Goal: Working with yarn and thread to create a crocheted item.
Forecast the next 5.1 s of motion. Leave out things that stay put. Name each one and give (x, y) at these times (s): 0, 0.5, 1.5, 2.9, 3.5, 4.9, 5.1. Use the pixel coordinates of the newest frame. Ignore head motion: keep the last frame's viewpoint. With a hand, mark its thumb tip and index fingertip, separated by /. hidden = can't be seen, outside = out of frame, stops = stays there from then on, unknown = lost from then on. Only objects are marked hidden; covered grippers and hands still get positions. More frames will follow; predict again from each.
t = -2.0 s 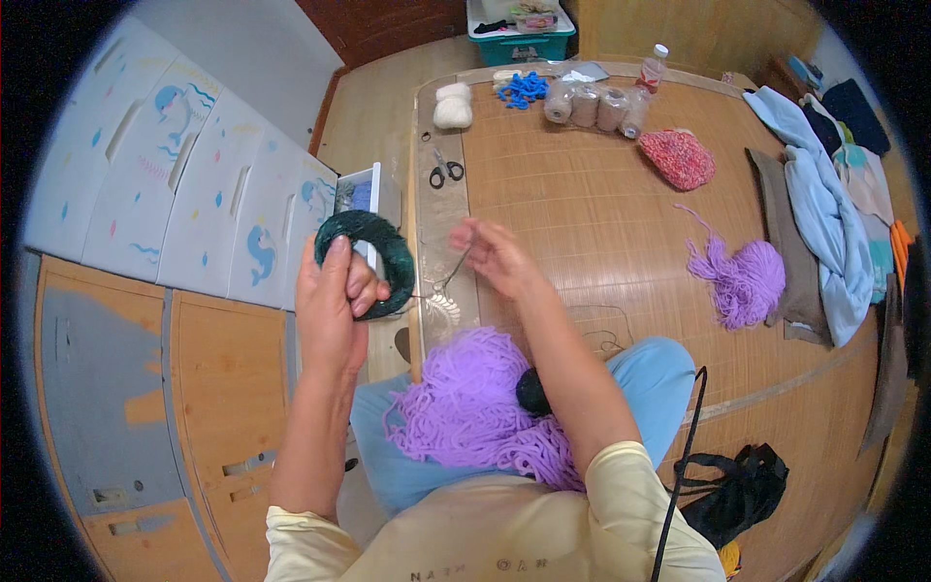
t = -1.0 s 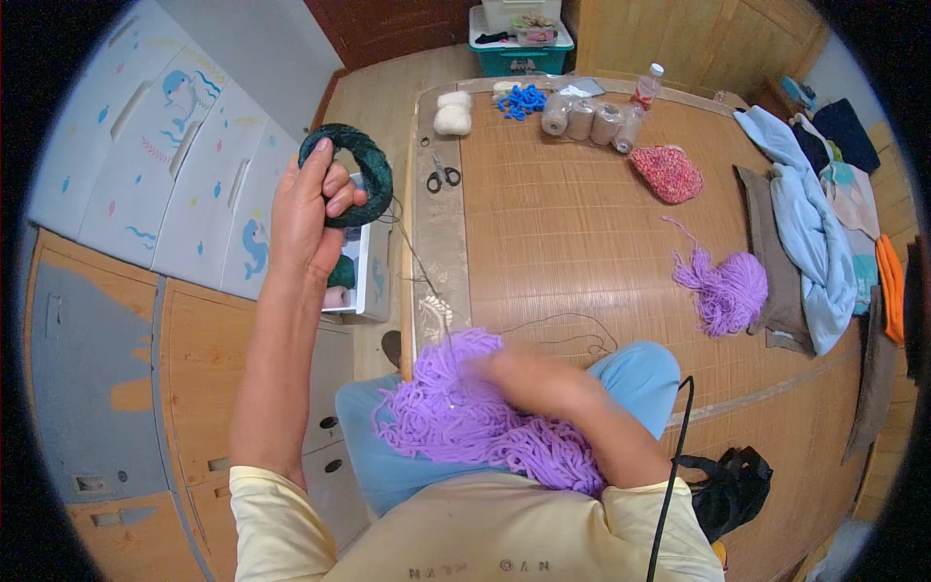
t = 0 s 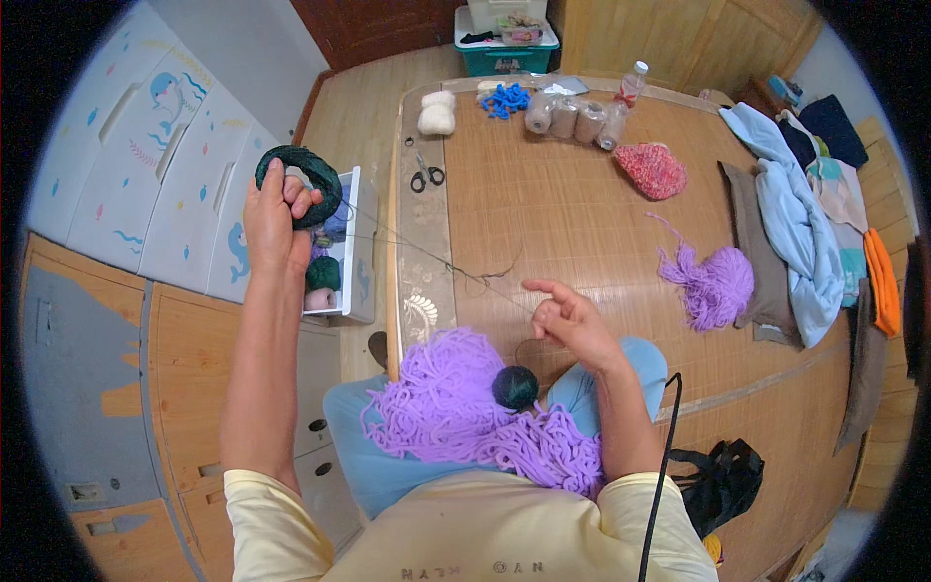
dark green ring-shaped thread skein: (298, 186) (312, 191) (321, 242) (216, 270) (322, 250) (391, 255) (400, 263)
left hand: (277, 158)/(281, 172) (287, 162)/(293, 179) (309, 210)/(310, 216) (201, 244)/(202, 258) (317, 222)/(317, 228) (384, 255)/(384, 240) (395, 260)/(393, 240)
right hand: (539, 315)/(528, 288) (497, 309)/(498, 279) (568, 219)/(564, 229) (649, 239)/(642, 241) (658, 162)/(644, 158) (470, 223)/(463, 220) (405, 230)/(393, 228)

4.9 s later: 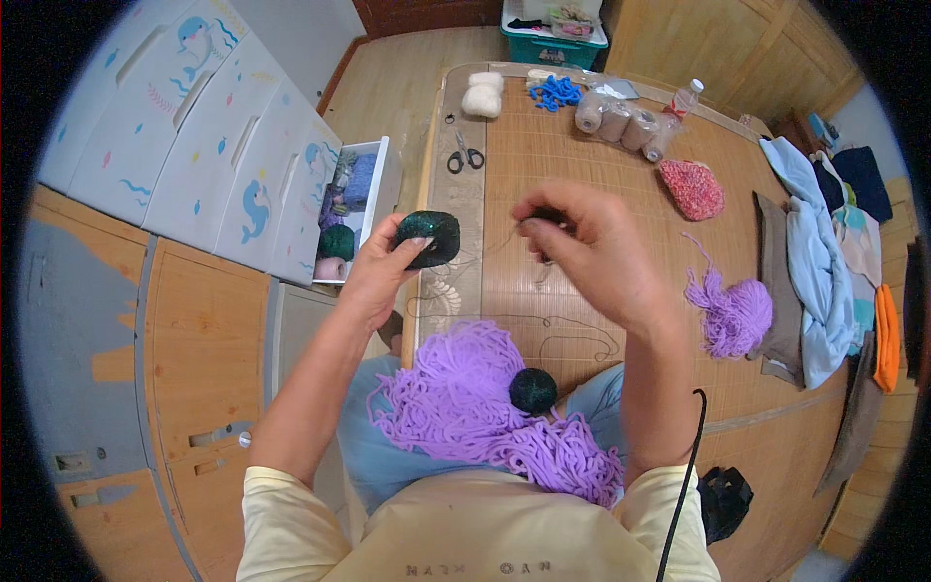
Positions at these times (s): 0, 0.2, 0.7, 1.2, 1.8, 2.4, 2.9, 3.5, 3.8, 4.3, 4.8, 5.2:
dark green ring-shaped thread skein: (428, 239) (436, 248) (455, 258) (438, 242) (441, 230) (457, 251) (468, 248) (476, 250) (475, 259) (460, 243) (449, 240) (471, 259)
left hand: (420, 239)/(422, 222) (433, 246)/(431, 223) (433, 246)/(444, 227) (414, 234)/(425, 214) (419, 224)/(427, 205) (441, 249)/(446, 231) (451, 247)/(458, 230) (464, 250)/(473, 233) (469, 257)/(475, 237) (448, 240)/(454, 221) (438, 238)/(445, 217) (463, 253)/(471, 232)
right hand: (535, 223)/(527, 219) (470, 222)/(456, 217) (465, 229)/(445, 225) (486, 241)/(476, 233) (450, 280)/(480, 233) (481, 247)/(473, 236) (466, 269)/(463, 255) (467, 269)/(467, 266) (483, 279)/(479, 254) (481, 304)/(485, 269) (545, 262)/(539, 248) (489, 257)/(478, 238)

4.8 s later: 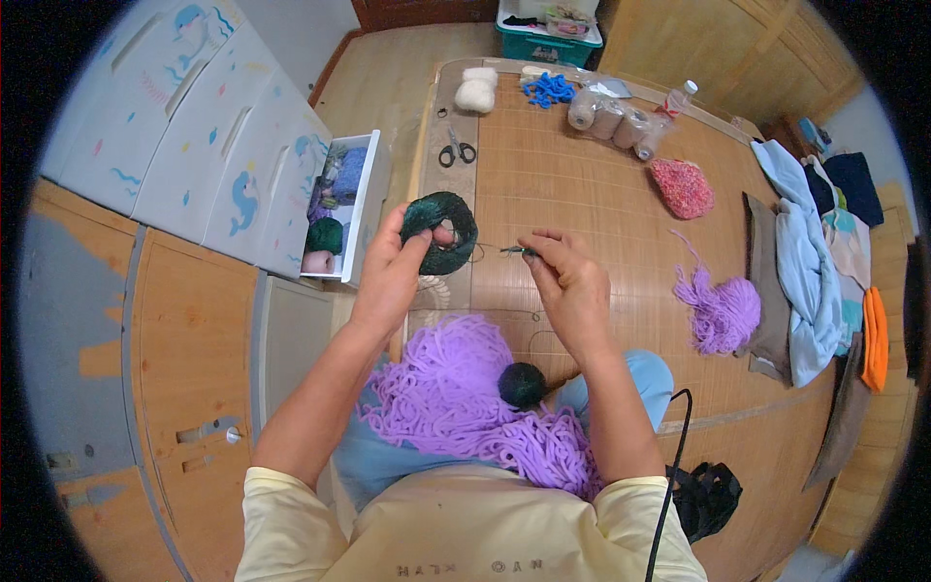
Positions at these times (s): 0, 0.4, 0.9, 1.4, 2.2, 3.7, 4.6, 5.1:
dark green ring-shaped thread skein: (438, 233) (460, 252) (455, 252) (396, 241) (499, 232) stops
left hand: (428, 230)/(435, 209) (453, 245)/(461, 225) (447, 244)/(456, 225) (399, 222)/(404, 226) (450, 224)/(447, 210) (552, 154)/(547, 162) (637, 180)/(630, 185) (508, 89)/(508, 97)
right hand: (535, 256)/(530, 241) (480, 250)/(469, 230) (520, 248)/(517, 236) (645, 227)/(638, 224) (708, 244)/(705, 236) (675, 274)/(671, 267) (668, 235)/(658, 221) (758, 263)/(758, 255)

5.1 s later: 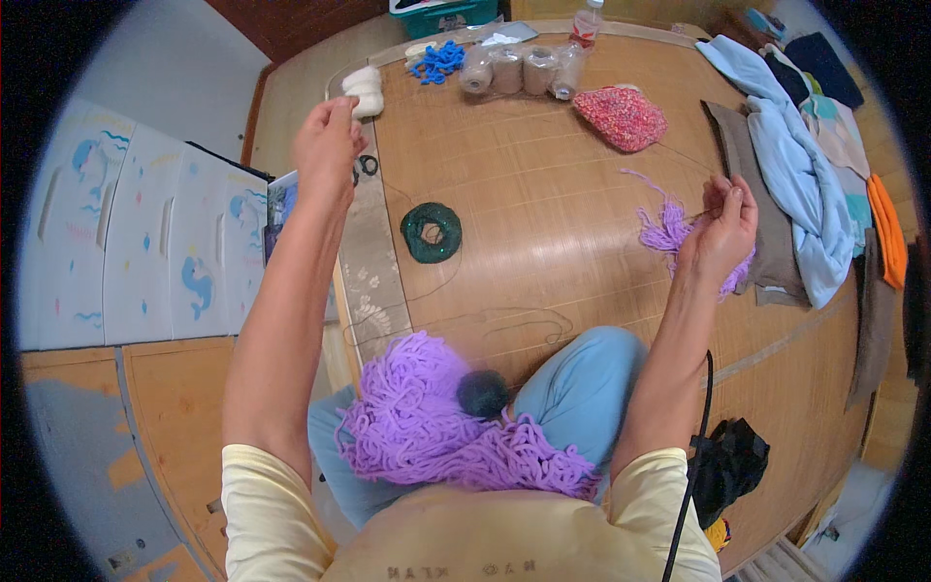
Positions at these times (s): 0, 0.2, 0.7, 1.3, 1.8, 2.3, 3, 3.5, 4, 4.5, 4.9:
dark green ring-shaped thread skein: (431, 233) (431, 233) (431, 233) (433, 234) (432, 233) (446, 223) (454, 228) stops
left hand: (348, 97)/(359, 102) (414, 71)/(421, 72) (422, 176)/(419, 162) (421, 261)/(425, 239) (425, 224)/(432, 226) (435, 180)/(429, 181) (433, 305)/(424, 307) (343, 321)/(341, 325) (254, 326)/(256, 327) (235, 391)/(239, 400) (226, 385)/(229, 381)
right hand: (734, 188)/(733, 178) (669, 176)/(688, 161) (516, 238)/(514, 229) (482, 236)/(477, 225) (496, 206)/(498, 206) (537, 187)/(537, 183) (523, 206)/(516, 189) (517, 221)/(509, 201) (533, 212)/(539, 186) stops

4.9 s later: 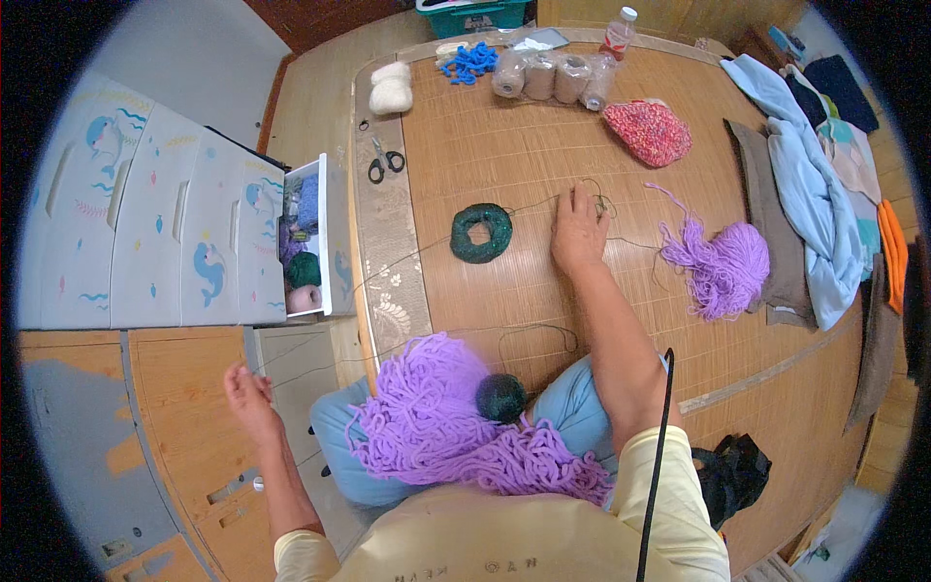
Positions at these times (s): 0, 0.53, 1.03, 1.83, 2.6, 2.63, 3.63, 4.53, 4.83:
dark green wound thread ball: (500, 397) (501, 394) (469, 388) (387, 382) (417, 420) (417, 417) (393, 391) (326, 392) (329, 436)
left hand: (236, 374)/(239, 370) (363, 327)/(363, 293) (457, 403)/(447, 357) (345, 374)/(391, 356) (373, 396)/(421, 391) (375, 395)/(424, 389) (371, 386)/(407, 368) (330, 428)/(309, 366) (316, 459)/(312, 394)
right hand: (564, 216)/(571, 191) (493, 390)/(499, 372) (476, 412)/(472, 368) (449, 394)/(443, 400) (454, 366)/(449, 364) (452, 366)/(446, 364) (422, 354)/(419, 356) (380, 469)/(386, 462) (373, 417)/(380, 417)

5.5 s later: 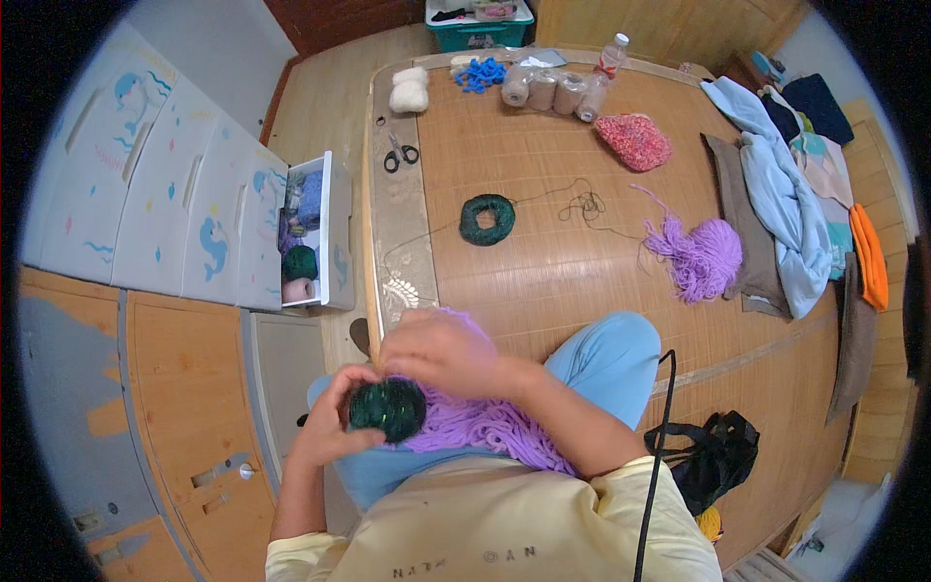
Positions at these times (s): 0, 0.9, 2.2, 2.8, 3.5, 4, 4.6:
dark green ring-shaped thread skein: (486, 220) (516, 198) stops
dark green wound thread ball: (387, 409) (405, 431) (413, 401) (369, 357) (403, 414) (373, 398) (382, 374)
left hand: (383, 434)/(368, 371) (375, 466)/(406, 387) (409, 421)/(406, 366) (367, 386)/(359, 336) (391, 438)/(397, 375) (359, 416)/(364, 361) (381, 404)/(364, 351)
right hand: (393, 376)/(399, 371) (529, 209)/(526, 198) (429, 345)/(434, 350) (410, 412)/(413, 409) (418, 365)/(420, 369) (416, 393)/(422, 393) (408, 420)/(413, 415)

